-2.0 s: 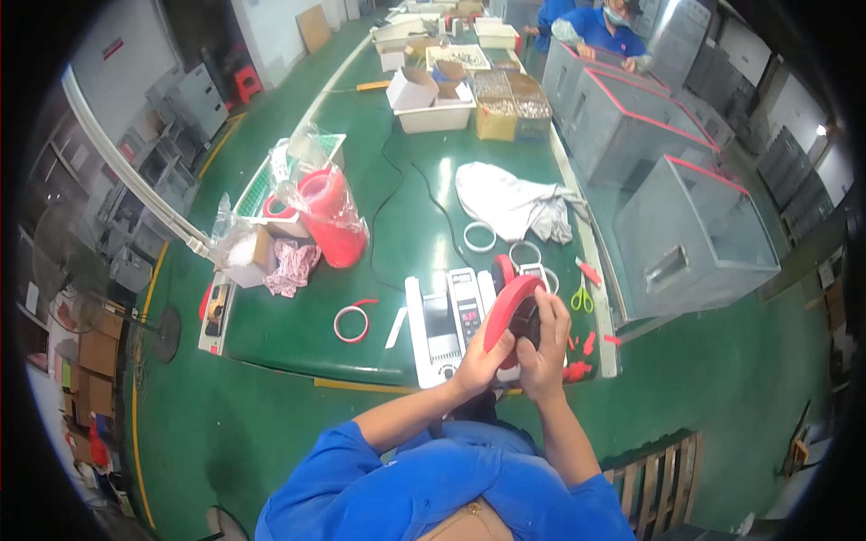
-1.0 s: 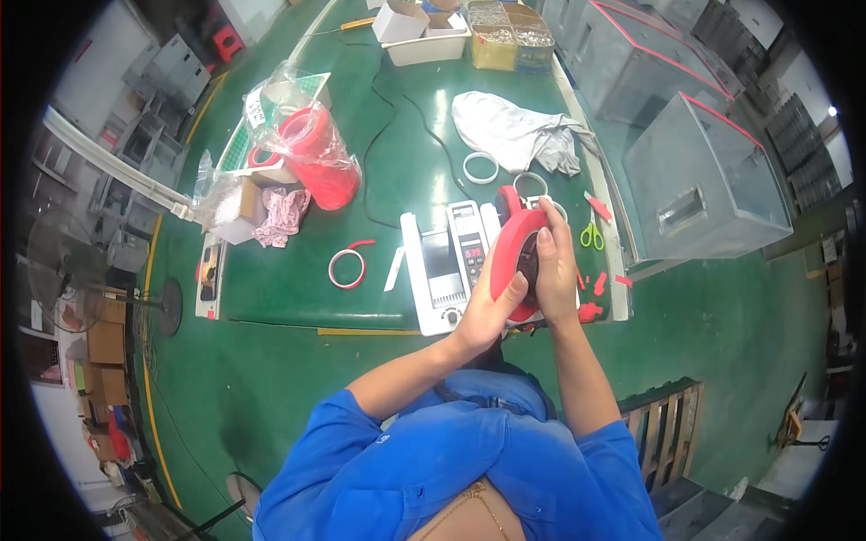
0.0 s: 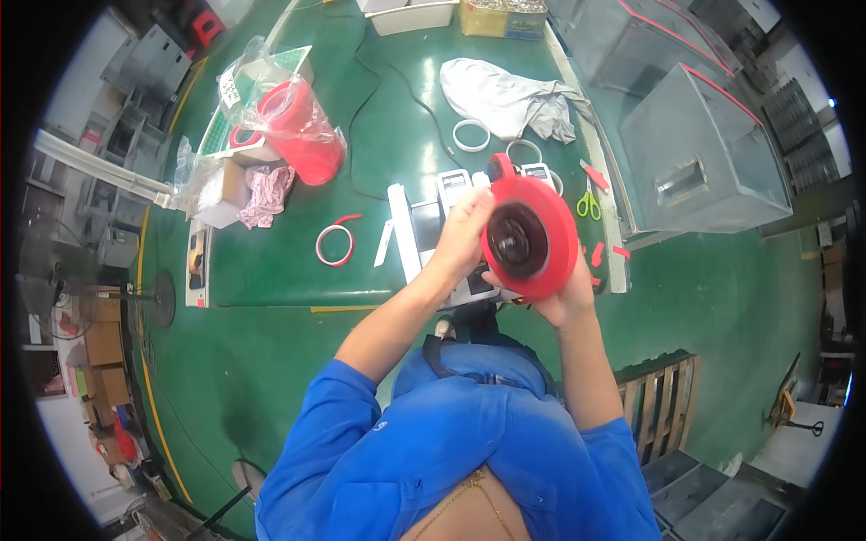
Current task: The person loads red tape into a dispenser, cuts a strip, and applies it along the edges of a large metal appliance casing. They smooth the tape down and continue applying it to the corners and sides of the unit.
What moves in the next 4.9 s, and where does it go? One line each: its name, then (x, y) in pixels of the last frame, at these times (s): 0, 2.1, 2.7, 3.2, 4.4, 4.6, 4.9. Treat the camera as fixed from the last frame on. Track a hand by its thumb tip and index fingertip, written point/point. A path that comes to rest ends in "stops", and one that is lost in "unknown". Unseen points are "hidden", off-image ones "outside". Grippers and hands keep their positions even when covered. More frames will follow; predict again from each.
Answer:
red tape roll with black hub: (525, 238) (612, 374) (627, 414) (615, 407) (470, 269) (427, 188) (424, 176)
left hand: (484, 190)/(507, 189) (598, 341)/(617, 339) (609, 371)/(615, 370) (598, 367)/(603, 365) (445, 253)/(461, 232) (401, 164)/(419, 156) (408, 155)/(422, 151)
right hand: (565, 223)/(522, 211) (653, 411)/(669, 397) (663, 427)/(669, 423) (653, 414)/(655, 411) (536, 327)/(568, 252) (452, 238)/(462, 204) (436, 210)/(443, 195)

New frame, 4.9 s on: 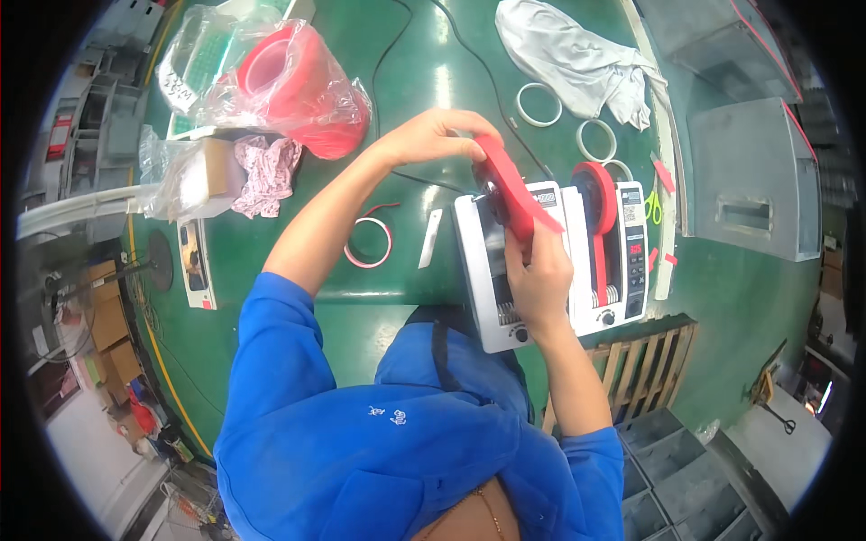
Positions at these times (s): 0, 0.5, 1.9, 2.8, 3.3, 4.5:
red tape roll with black hub: (503, 187) (498, 193) (495, 211) (480, 209) (498, 198) (503, 190)
left hand: (481, 154)/(497, 144) (482, 175)/(498, 161) (471, 192)/(487, 176) (457, 187)/(469, 175) (477, 164)/(489, 162) (487, 163)/(501, 154)
right hand: (517, 235)/(529, 219) (514, 244)/(524, 252) (513, 258)/(523, 259) (497, 246)/(508, 234) (506, 225)/(521, 217) (498, 234)/(513, 230)

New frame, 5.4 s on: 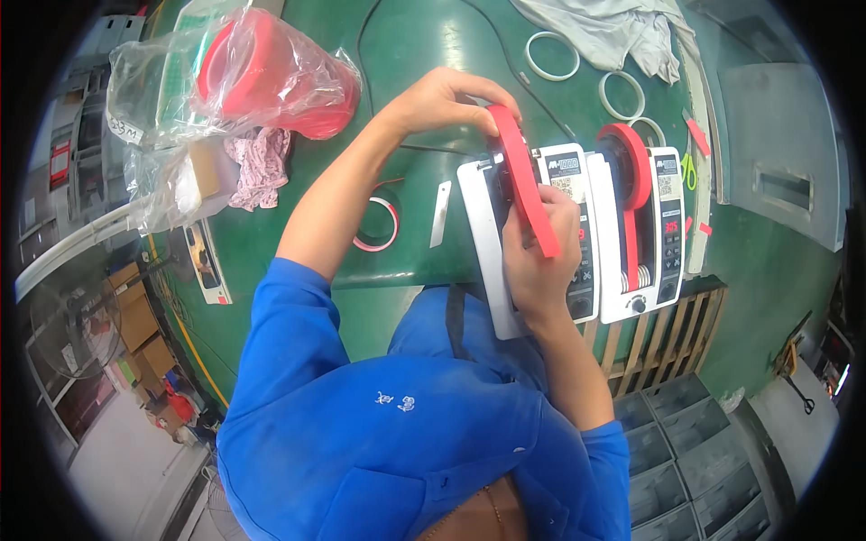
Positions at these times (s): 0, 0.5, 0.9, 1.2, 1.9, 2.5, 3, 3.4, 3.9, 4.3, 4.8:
red tape roll with black hub: (511, 164) (511, 173) (516, 171) (516, 176) (535, 185) (537, 253) (520, 212) (518, 188) (511, 165) stops
left hand: (494, 131)/(509, 116) (497, 146)/(512, 130) (500, 145)/(517, 129) (495, 145)/(515, 104) (516, 200)/(509, 117) (542, 295)/(541, 275) (536, 297)/(531, 279) (540, 297)/(535, 278) (524, 264)/(511, 249) (518, 259)/(502, 233) (518, 267)/(510, 242)
right hand: (515, 214)/(531, 213) (517, 222)/(532, 219) (518, 216)/(529, 215) (522, 225)/(538, 206) (562, 159)/(555, 148) (563, 299)/(555, 299) (527, 195)/(508, 147) (530, 198)/(526, 149) (535, 257)/(532, 239) stops

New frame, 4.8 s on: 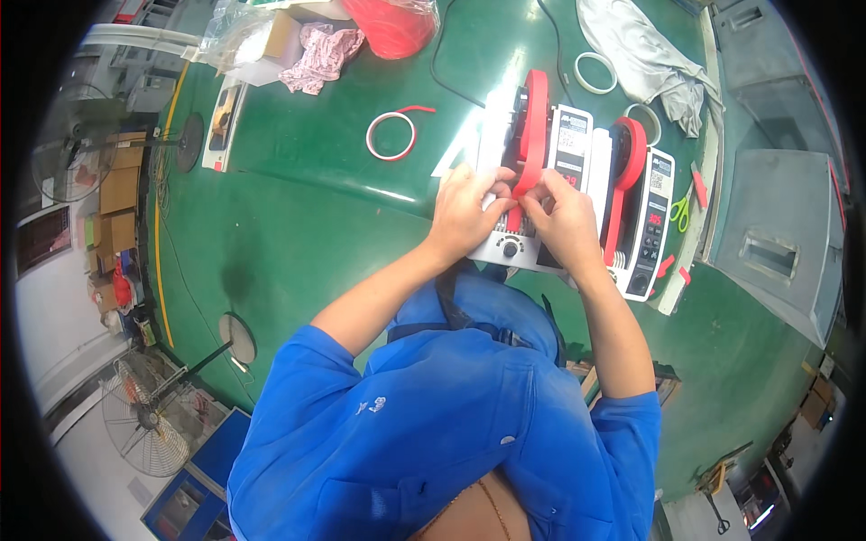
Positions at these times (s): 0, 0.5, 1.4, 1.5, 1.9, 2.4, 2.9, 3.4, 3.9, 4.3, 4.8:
short red tape strip: hidden hidden hidden hidden hidden hidden hidden hidden (497, 247) (496, 254) (487, 274)
left hand: (508, 203)/(509, 174) (511, 204)/(512, 177) (501, 227)/(505, 219) (513, 228)/(518, 220) (519, 231)/(524, 221) (474, 261)/(471, 248) (495, 252)/(492, 240) (506, 245)/(502, 238) (494, 258)/(493, 257) (493, 269)/(490, 268) (477, 312)/(476, 311)
right hand: (527, 201)/(530, 184) (541, 218)/(542, 195) (553, 243)/(553, 215) (558, 243)/(559, 215) (581, 243)/(587, 215) (558, 244)/(558, 212) (563, 240)/(562, 207) (564, 238)/(562, 207) (563, 241)/(560, 208) (547, 257)/(558, 204) (546, 255)/(553, 207)

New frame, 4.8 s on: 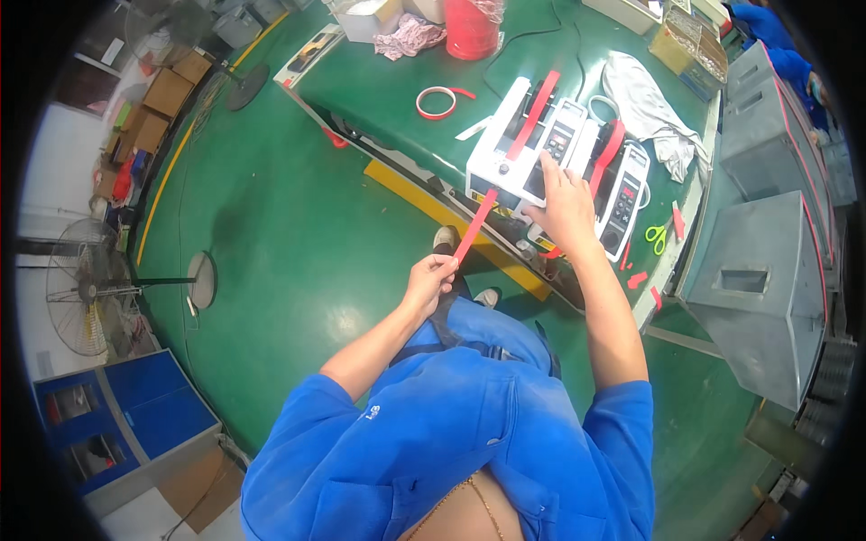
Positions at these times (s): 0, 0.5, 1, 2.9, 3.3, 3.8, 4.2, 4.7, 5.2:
short red tape strip: (475, 226) (461, 243) (469, 252) (443, 268) (447, 266) (441, 271) (436, 275) (396, 327) (404, 341)
left hand: (455, 259)/(454, 261) (427, 291)/(427, 292) (436, 311)/(438, 312) (416, 327)/(419, 332) (417, 325)/(420, 331) unknown
right hand: (533, 208)/(547, 154) (528, 199)/(534, 153) (537, 223)/(556, 177) (544, 202)/(559, 142) (546, 201)/(560, 141) (544, 199)/(571, 145) (543, 199)/(568, 146) (537, 211)/(559, 158) (504, 217)/(529, 170)

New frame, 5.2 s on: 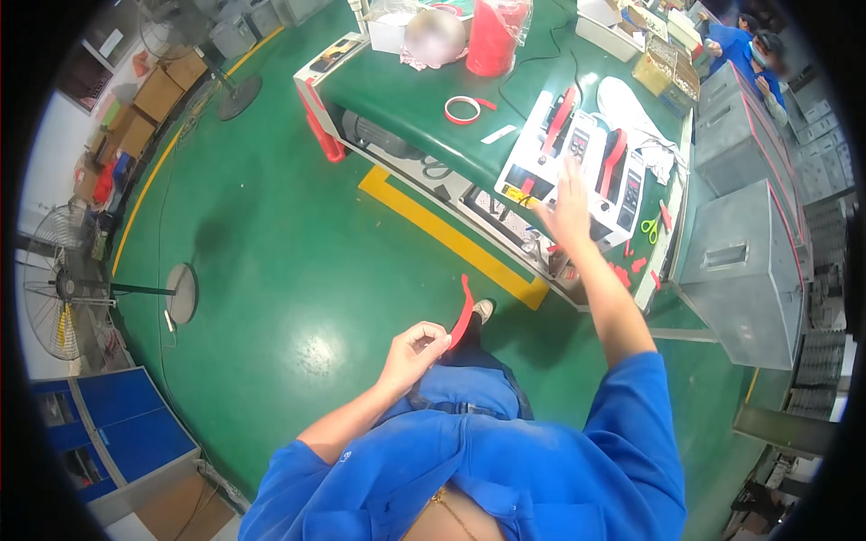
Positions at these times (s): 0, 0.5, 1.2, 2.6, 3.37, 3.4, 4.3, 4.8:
short red tape strip: (465, 310) (529, 347) (615, 330) (624, 312) stops
long red tape strip: (526, 187) (526, 187) (526, 187) (481, 210) (490, 297) (497, 308) (726, 398) (791, 344)
left hand: (447, 338)/(446, 341) (469, 332)/(461, 328) (526, 324)/(524, 321) (459, 249)/(457, 244) (437, 327)/(431, 326) (442, 338)/(436, 337) (677, 361)/(682, 354) (734, 297)/(736, 290)
right hand: (535, 205)/(560, 162) (485, 335)/(484, 333) (629, 301)/(621, 309) (529, 399)/(526, 400) (579, 404)/(577, 403) (585, 399)/(583, 397) (705, 428)/(704, 422) (777, 391)/(778, 392)

